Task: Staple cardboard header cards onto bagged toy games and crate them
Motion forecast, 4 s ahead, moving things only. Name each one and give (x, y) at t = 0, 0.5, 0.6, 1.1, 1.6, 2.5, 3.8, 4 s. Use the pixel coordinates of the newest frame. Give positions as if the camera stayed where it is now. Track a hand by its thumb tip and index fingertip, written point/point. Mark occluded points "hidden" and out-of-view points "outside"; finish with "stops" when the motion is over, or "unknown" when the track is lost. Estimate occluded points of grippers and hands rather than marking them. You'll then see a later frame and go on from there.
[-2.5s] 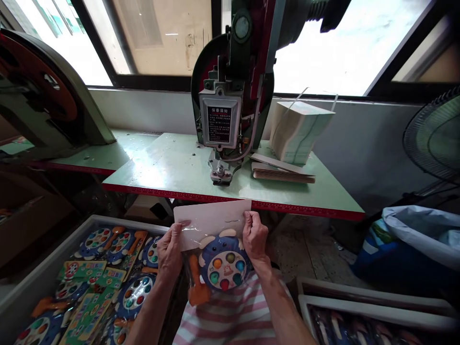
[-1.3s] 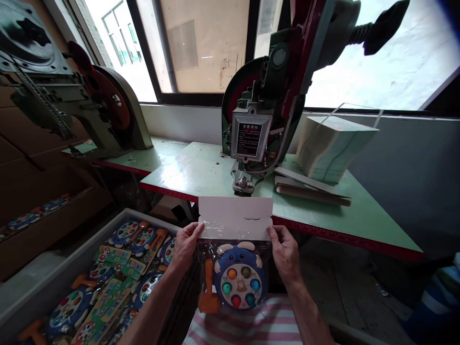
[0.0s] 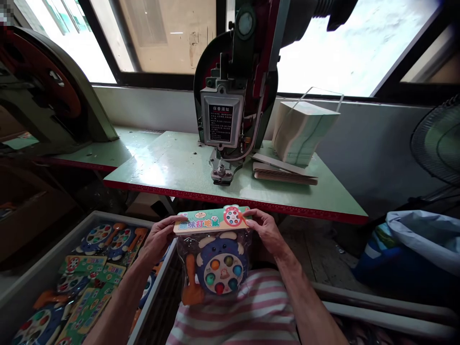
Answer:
bagged blue toy game with orange hammer: (217, 267) (216, 266) (217, 266) (220, 255) (236, 208) (230, 202) (198, 203) (197, 203)
printed cardboard header card: (212, 219) (214, 217) (215, 216) (219, 212) (242, 168) (233, 164) (193, 165) (191, 165)
left hand: (181, 223)/(185, 220) (186, 223)/(189, 216) (187, 222)/(189, 216) (190, 216)/(188, 214) (216, 163)/(210, 163) (208, 157)/(201, 158) (182, 169)/(184, 173) (181, 169)/(183, 173)
right hand: (247, 221)/(244, 216) (245, 218)/(243, 213) (245, 218)/(244, 213) (253, 212)/(257, 211) (269, 171)/(275, 174) (261, 165)/(265, 168) (223, 175)/(220, 181) (222, 175)/(220, 181)

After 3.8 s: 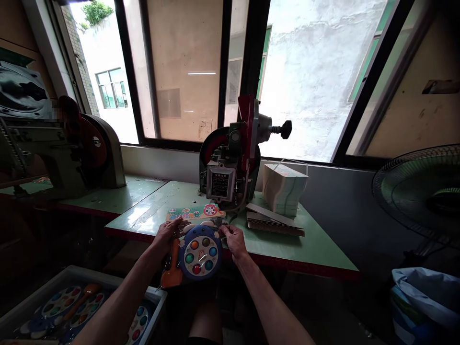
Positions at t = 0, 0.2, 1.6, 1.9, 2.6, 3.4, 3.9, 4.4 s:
bagged blue toy game with orange hammer: (197, 253) (195, 254) hidden hidden outside outside hidden hidden
printed cardboard header card: (195, 215) (194, 214) hidden hidden outside hidden hidden hidden
right hand: (221, 225)/(218, 230) (220, 225)/(218, 230) (216, 239)/(218, 243) (214, 240)/(218, 242) (212, 239)/(216, 243) (234, 236)/(236, 237) (272, 214)/(275, 205) (291, 218)/(287, 219)

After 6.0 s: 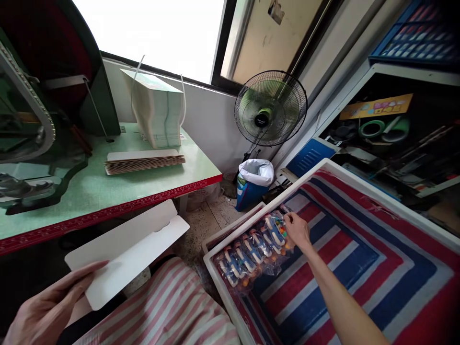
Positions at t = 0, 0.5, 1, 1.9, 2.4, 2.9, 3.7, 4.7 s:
bagged blue toy game with orange hammer: (278, 230) (171, 247) (133, 305) (99, 334) outside outside outside outside
printed cardboard header card: hidden hidden (130, 266) (107, 284) (59, 297) (24, 303) outside outside
right hand: (285, 215)/(283, 219) (206, 234)/(205, 239) (159, 274)/(158, 263) (152, 255)/(150, 252) (129, 245)/(129, 254) (109, 242)/(111, 242) (80, 249)/(84, 258) (82, 246)/(92, 248)

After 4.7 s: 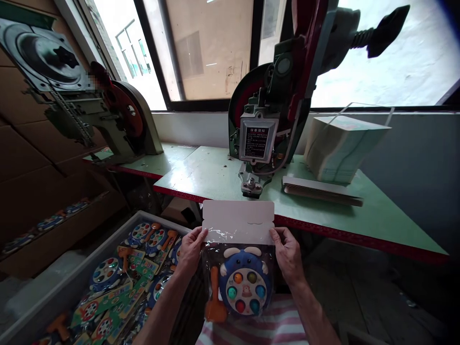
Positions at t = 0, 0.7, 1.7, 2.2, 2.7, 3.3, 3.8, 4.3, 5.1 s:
bagged blue toy game with orange hammer: (241, 283) (242, 283) (241, 282) (242, 284) (259, 228) (268, 216) (270, 216) (251, 212) (252, 212)
printed cardboard header card: (238, 221) (237, 223) (238, 231) (239, 232) (263, 201) (274, 178) (273, 176) (254, 174) (251, 175)
left hand: (209, 230)/(211, 229) (211, 231)/(211, 226) (214, 237)/(215, 228) (215, 238)/(213, 231) (236, 201)/(229, 201) (248, 172)/(240, 173) (248, 172)/(239, 173) (230, 172)/(220, 173) (240, 177)/(241, 182)
right hand: (272, 229)/(270, 234) (272, 230)/(275, 216) (269, 234)/(269, 231) (271, 233)/(274, 235) (296, 204)/(305, 208) (302, 179)/(309, 183) (301, 178)/(310, 181) (278, 172)/(285, 176) (280, 170)/(282, 173)

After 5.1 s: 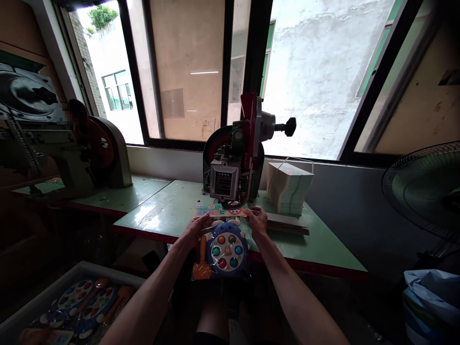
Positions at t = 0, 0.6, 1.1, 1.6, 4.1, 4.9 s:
bagged blue toy game with orange hammer: (224, 250) (202, 254) (199, 283) outside hidden hidden
printed cardboard header card: (222, 211) (201, 214) (200, 229) (189, 275) hidden hidden
printed cardboard header card: (279, 219) (279, 219) hidden hidden (272, 219) (267, 319)
left hand: (212, 213)/(213, 218) (192, 217)/(189, 221) (189, 236)/(185, 247) unknown
right hand: (246, 206)/(249, 209) (224, 222)/(222, 230) (220, 231)/(221, 246) (205, 277)/(210, 296) (289, 219)/(286, 223) outside

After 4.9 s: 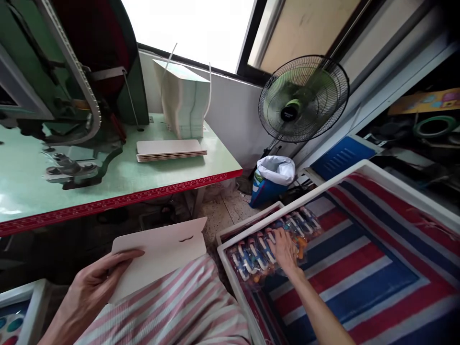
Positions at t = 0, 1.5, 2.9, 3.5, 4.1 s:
bagged blue toy game with orange hammer: (284, 243) (155, 286) (109, 330) outside (95, 343)
printed cardboard header card: (160, 254) (163, 248) (73, 282) (40, 281) (65, 265)
left hand: (134, 262)/(142, 256) (108, 264)/(138, 267) outside/(28, 312) outside outside
right hand: (271, 239)/(272, 233) (192, 223)/(192, 211) (136, 230)/(137, 233) (124, 239)/(129, 244) (128, 239)/(135, 240)

